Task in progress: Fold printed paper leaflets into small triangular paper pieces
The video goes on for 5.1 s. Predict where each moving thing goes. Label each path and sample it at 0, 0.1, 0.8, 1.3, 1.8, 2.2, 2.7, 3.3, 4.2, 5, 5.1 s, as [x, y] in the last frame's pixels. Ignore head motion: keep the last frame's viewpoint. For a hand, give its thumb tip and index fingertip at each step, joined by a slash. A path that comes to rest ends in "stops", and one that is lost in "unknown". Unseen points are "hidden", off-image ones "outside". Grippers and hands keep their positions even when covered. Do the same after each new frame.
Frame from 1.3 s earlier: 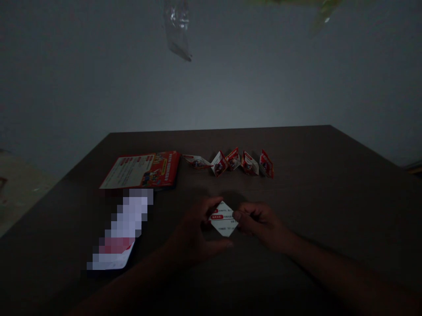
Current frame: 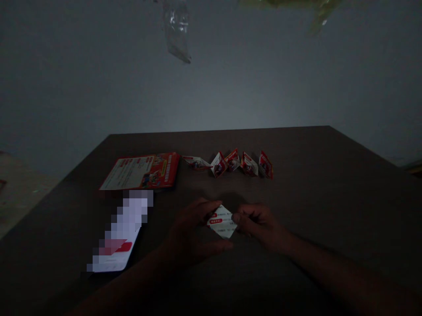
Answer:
folded red and white leaflet: [223, 221] [222, 221] [219, 222] [221, 221] [225, 234] [225, 236] [227, 236] [226, 237] [230, 244] [232, 241] [232, 241]
left hand: [229, 245]/[224, 205] [229, 243]/[224, 206] [226, 234]/[222, 210] [223, 226]/[220, 216] [223, 227]/[222, 224] [223, 227]/[223, 225] [224, 230]/[225, 226] [224, 227]/[227, 229] [228, 232]/[225, 244] stops
right hand: [234, 216]/[244, 232] [233, 216]/[244, 232] [233, 222]/[245, 235] [231, 227]/[242, 237] [230, 235]/[238, 241] [229, 237]/[235, 242] [230, 236]/[237, 241] [229, 238]/[234, 243] [232, 242]/[246, 250] [233, 234]/[244, 245] [232, 234]/[244, 245]

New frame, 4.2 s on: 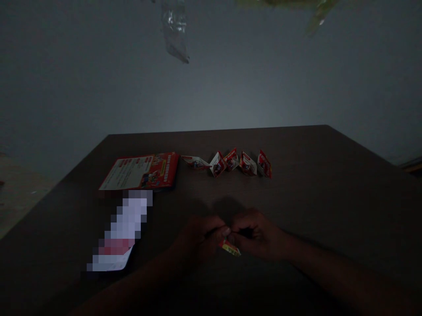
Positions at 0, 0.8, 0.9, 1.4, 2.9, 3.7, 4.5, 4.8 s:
folded red and white leaflet: [228, 243] [230, 240] [230, 240] [230, 234] [231, 229] stops
left hand: [226, 231]/[223, 243] [223, 229]/[220, 245] [224, 230]/[221, 245] [220, 226]/[216, 243] [221, 224]/[216, 237] [222, 226]/[218, 239] [225, 228]/[223, 237] [226, 228]/[224, 236]
right hand: [230, 241]/[244, 249] [231, 233]/[242, 244] [231, 233]/[243, 243] [231, 230]/[242, 239] [230, 221]/[243, 233] [231, 220]/[237, 230] [228, 226]/[237, 238] [229, 229]/[242, 242]

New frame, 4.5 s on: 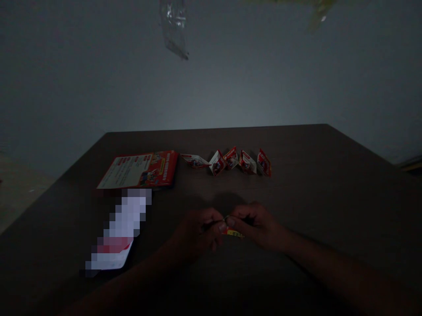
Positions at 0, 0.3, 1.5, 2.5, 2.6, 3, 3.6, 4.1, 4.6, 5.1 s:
folded red and white leaflet: [230, 229] [229, 226] [227, 223] [229, 237] [230, 238] [229, 233] [224, 227] [224, 211] [225, 221] [228, 226]
left hand: [225, 226]/[223, 234] [227, 225]/[224, 233] [234, 251]/[233, 215] [229, 242]/[233, 241] [229, 242]/[232, 242] [227, 232]/[228, 239] [218, 216]/[226, 230] [223, 232]/[220, 196] [219, 228]/[218, 209] [223, 224]/[220, 232]
right hand: [229, 223]/[238, 235] [230, 226]/[242, 239] [237, 222]/[251, 238] [237, 249]/[256, 256] [237, 249]/[255, 256] [237, 246]/[252, 255] [235, 236]/[244, 248] [235, 221]/[249, 235] [235, 229]/[247, 239] [235, 225]/[241, 238]

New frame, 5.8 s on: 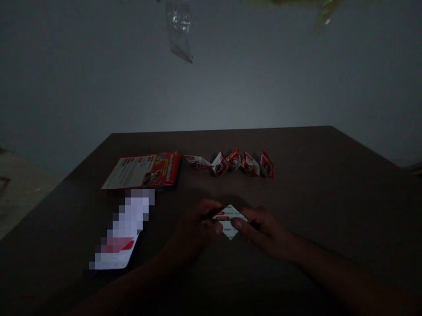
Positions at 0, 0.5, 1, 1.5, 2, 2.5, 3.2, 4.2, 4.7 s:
folded red and white leaflet: [230, 221] [232, 220] [228, 219] [228, 226] [226, 227] [225, 228] [225, 229] [226, 228] [226, 234]
left hand: [222, 227]/[225, 216] [220, 230]/[235, 216] [225, 231]/[227, 231] [227, 234]/[223, 233] [230, 238]/[224, 235] [230, 239]/[219, 246] [230, 242]/[218, 249] [228, 232]/[218, 248] [231, 242]/[220, 254]
right hand: [235, 226]/[238, 238] [236, 216]/[242, 236] [236, 218]/[237, 227] [234, 221]/[232, 228] [230, 233]/[230, 231] [231, 230]/[232, 232] [231, 233]/[232, 235] [234, 224]/[233, 230] [232, 232]/[227, 235]

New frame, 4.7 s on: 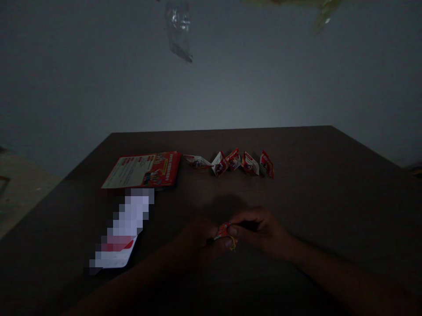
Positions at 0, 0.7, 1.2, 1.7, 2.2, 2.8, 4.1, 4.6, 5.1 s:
folded red and white leaflet: [226, 234] [225, 229] [226, 229] [231, 228] [229, 226] [231, 242] stops
left hand: [230, 242]/[219, 254] [226, 233]/[216, 249] [227, 233]/[220, 242] [224, 232]/[222, 207] [225, 229]/[225, 235] [227, 234]/[222, 248] [226, 241]/[223, 244] stops
right hand: [231, 233]/[226, 235] [235, 222]/[234, 229] [234, 223]/[233, 229] [234, 217]/[233, 218] [236, 216]/[235, 229] [230, 230]/[231, 239] stops

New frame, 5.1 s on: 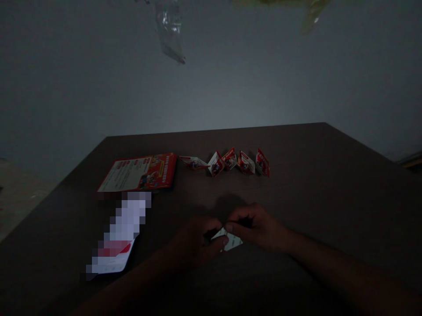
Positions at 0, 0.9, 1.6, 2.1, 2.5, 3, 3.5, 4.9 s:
folded red and white leaflet: [228, 239] [222, 223] [224, 215] [223, 219] [225, 229] [224, 235] [222, 235] [230, 241]
left hand: [224, 241]/[220, 245] [222, 222]/[221, 229] [219, 223]/[218, 214] [221, 228]/[223, 219] [224, 231]/[222, 238] [221, 230]/[223, 233] [219, 237]/[220, 239] [214, 232]/[215, 234]
right hand: [227, 229]/[228, 236] [228, 224]/[227, 231] [232, 215]/[230, 202] [232, 229]/[225, 219] [231, 228]/[226, 224] [228, 234]/[227, 235] [229, 242]/[224, 241] [232, 230]/[226, 232]

